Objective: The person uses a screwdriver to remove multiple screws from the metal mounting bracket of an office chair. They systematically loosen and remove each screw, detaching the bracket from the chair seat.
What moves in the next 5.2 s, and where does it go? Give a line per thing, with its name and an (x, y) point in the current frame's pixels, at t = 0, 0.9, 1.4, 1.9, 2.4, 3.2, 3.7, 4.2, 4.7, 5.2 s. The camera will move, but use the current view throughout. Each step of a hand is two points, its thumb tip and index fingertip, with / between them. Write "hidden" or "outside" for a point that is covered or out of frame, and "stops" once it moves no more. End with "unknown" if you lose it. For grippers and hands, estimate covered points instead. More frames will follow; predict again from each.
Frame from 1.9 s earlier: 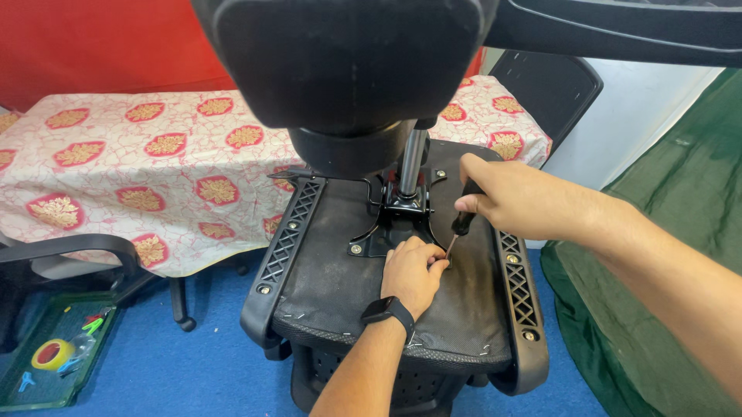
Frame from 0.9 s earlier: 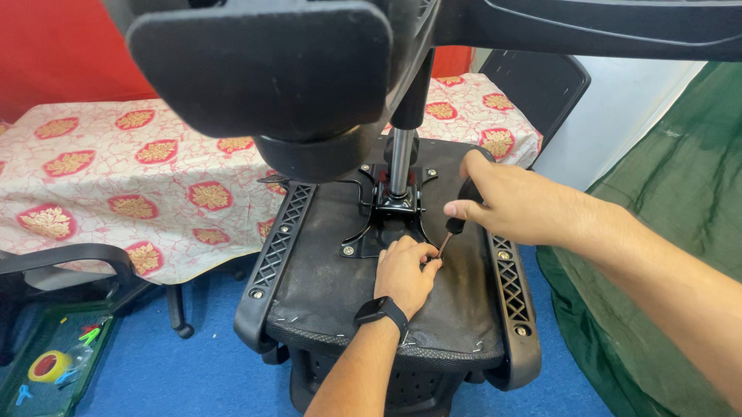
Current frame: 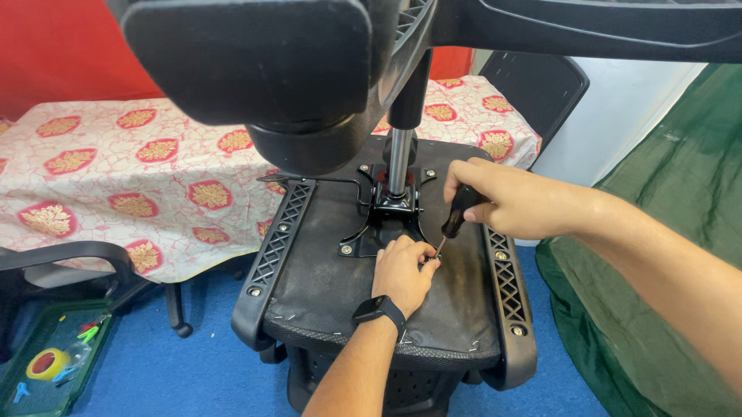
right hand: (459, 221)/(447, 199) (461, 208)/(473, 189) (463, 208)/(472, 190) (460, 213)/(459, 193) (462, 204)/(473, 187) (456, 218)/(451, 177) (465, 223)/(454, 183) (470, 218)/(453, 199) (470, 213)/(454, 196) (474, 215)/(459, 195)

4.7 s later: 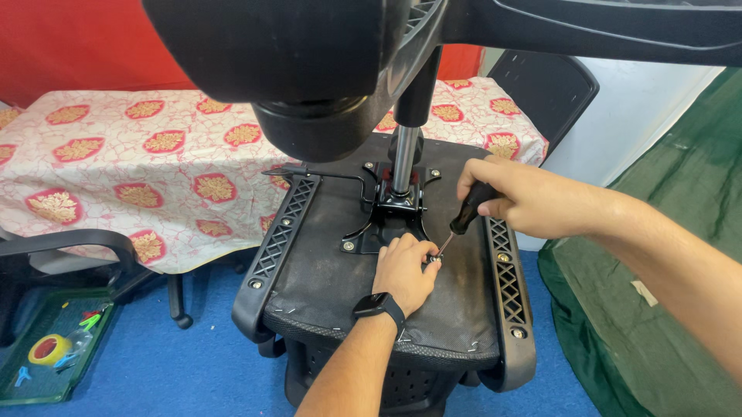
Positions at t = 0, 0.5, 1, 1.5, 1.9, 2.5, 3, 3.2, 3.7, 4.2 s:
right hand: (472, 215)/(456, 198) (475, 218)/(461, 197) (475, 214)/(465, 193) (468, 212)/(461, 191) (475, 205)/(484, 193) (471, 210)/(471, 186) (472, 216)/(460, 199) (465, 225)/(463, 173) (468, 206)/(478, 168) (454, 208)/(472, 174)

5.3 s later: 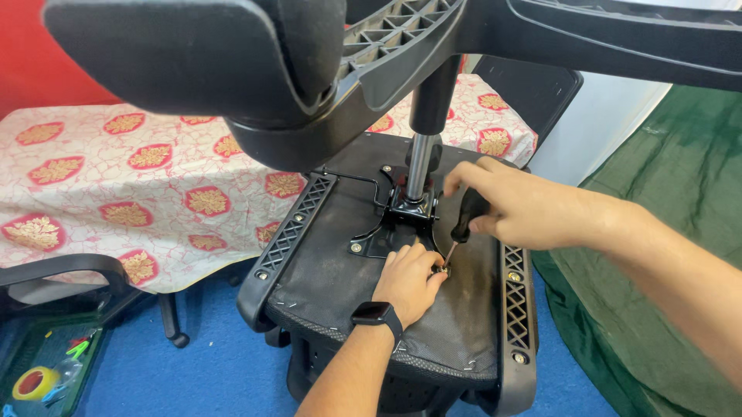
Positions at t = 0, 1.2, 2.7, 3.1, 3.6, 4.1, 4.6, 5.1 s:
black-handled screwdriver: (463, 228) (457, 238) (474, 241) (474, 237) (473, 236) (472, 243) (470, 242) (472, 234)
metal screw with washer: (443, 269) (429, 279) (449, 277) stops
right hand: (469, 230)/(446, 195) (466, 212)/(486, 202) (467, 242)/(462, 194) (469, 228)/(475, 184) (477, 228)/(490, 211) (491, 244)/(460, 237) (479, 250)/(442, 218) (476, 212)/(492, 198)

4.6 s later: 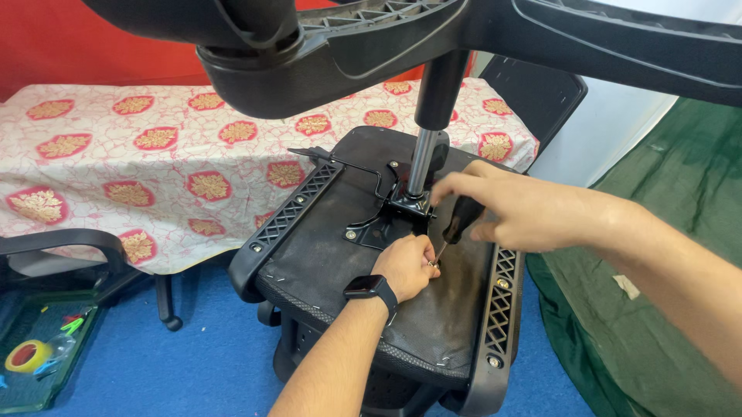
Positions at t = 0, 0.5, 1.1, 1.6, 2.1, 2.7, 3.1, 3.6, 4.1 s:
black-handled screwdriver: (454, 229) (460, 226) (454, 230) (457, 230) (460, 229) (457, 230) (459, 222) (487, 216) (488, 221)
left hand: (437, 270)/(428, 261) (436, 271)/(427, 262) (436, 269)/(427, 261) (437, 271)/(428, 261) (436, 272)/(427, 264) (437, 270)/(426, 261) (438, 262)/(429, 253) (422, 261)/(419, 257) (429, 270)/(413, 257)
right hand: (462, 237)/(429, 205) (464, 204)/(481, 192) (464, 238)/(427, 209) (451, 214)/(458, 177) (464, 212)/(484, 196) (450, 218)/(465, 204) (476, 222)/(459, 201) (523, 202)/(512, 190) (522, 209)/(511, 197)

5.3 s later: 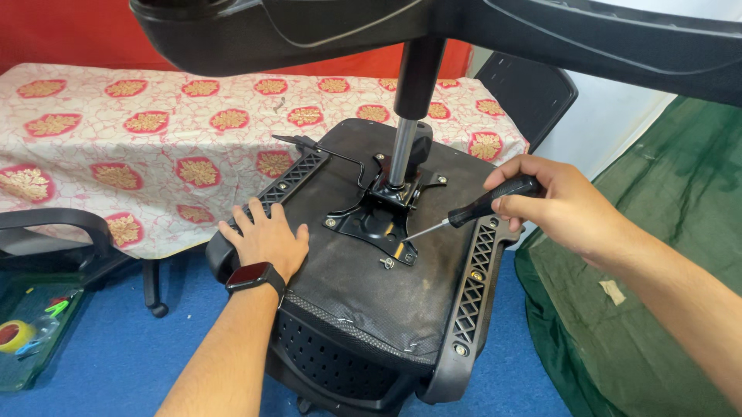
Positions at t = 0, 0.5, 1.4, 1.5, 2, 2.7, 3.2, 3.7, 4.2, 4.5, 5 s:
black-handled screwdriver: (466, 214) (468, 213) (485, 217) (488, 218) (483, 219) (440, 218) (407, 221) (393, 219) (388, 220) (394, 213) (408, 209)
black office chair: (392, 197) (394, 200) (396, 194) (397, 194) (389, 193) (376, 194) stops
metal screw with washer: (330, 222) (330, 222) (330, 222) (330, 222) (330, 222) (330, 222) (391, 256) (397, 264) hidden hidden hidden
left hand: (305, 227)/(272, 203) (310, 236)/(274, 212) (339, 255)/(290, 239) (343, 258)/(293, 244) (362, 266)/(303, 256) (358, 263)/(355, 255) (383, 254)/(380, 252) (385, 260)/(378, 253) (384, 261)/(377, 254) (385, 260)/(377, 253) (389, 255)/(379, 250)
right hand: (499, 205)/(489, 191) (499, 206)/(490, 189) (515, 211)/(506, 192) (517, 213)/(507, 194) (506, 207)/(503, 188) (448, 208)/(452, 189) (411, 207)/(419, 190) (392, 207)/(405, 184) (382, 207)/(401, 167) (395, 204)/(402, 184) (409, 190)/(436, 176)

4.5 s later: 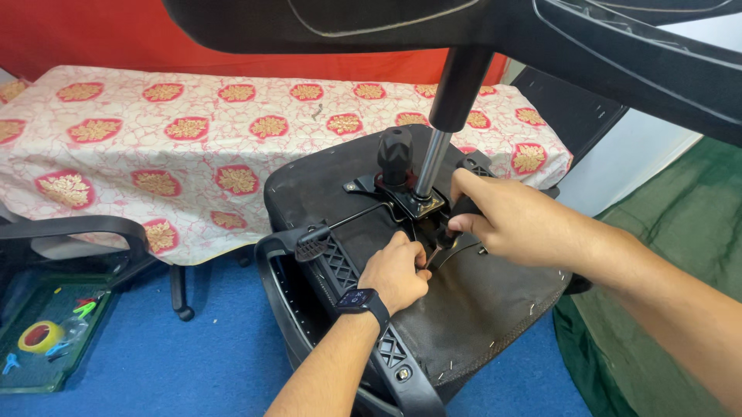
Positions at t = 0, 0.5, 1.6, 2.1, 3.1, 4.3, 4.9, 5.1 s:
black-handled screwdriver: (449, 234) (458, 228) (447, 237) (446, 238) (430, 244) (449, 239) stops
right hand: (451, 226)/(458, 204) (461, 209)/(487, 194) (460, 237)/(447, 217) (455, 243)/(446, 202) (434, 250)/(414, 221) (458, 223)/(481, 218) (452, 228)/(472, 197) (449, 247)/(436, 228)

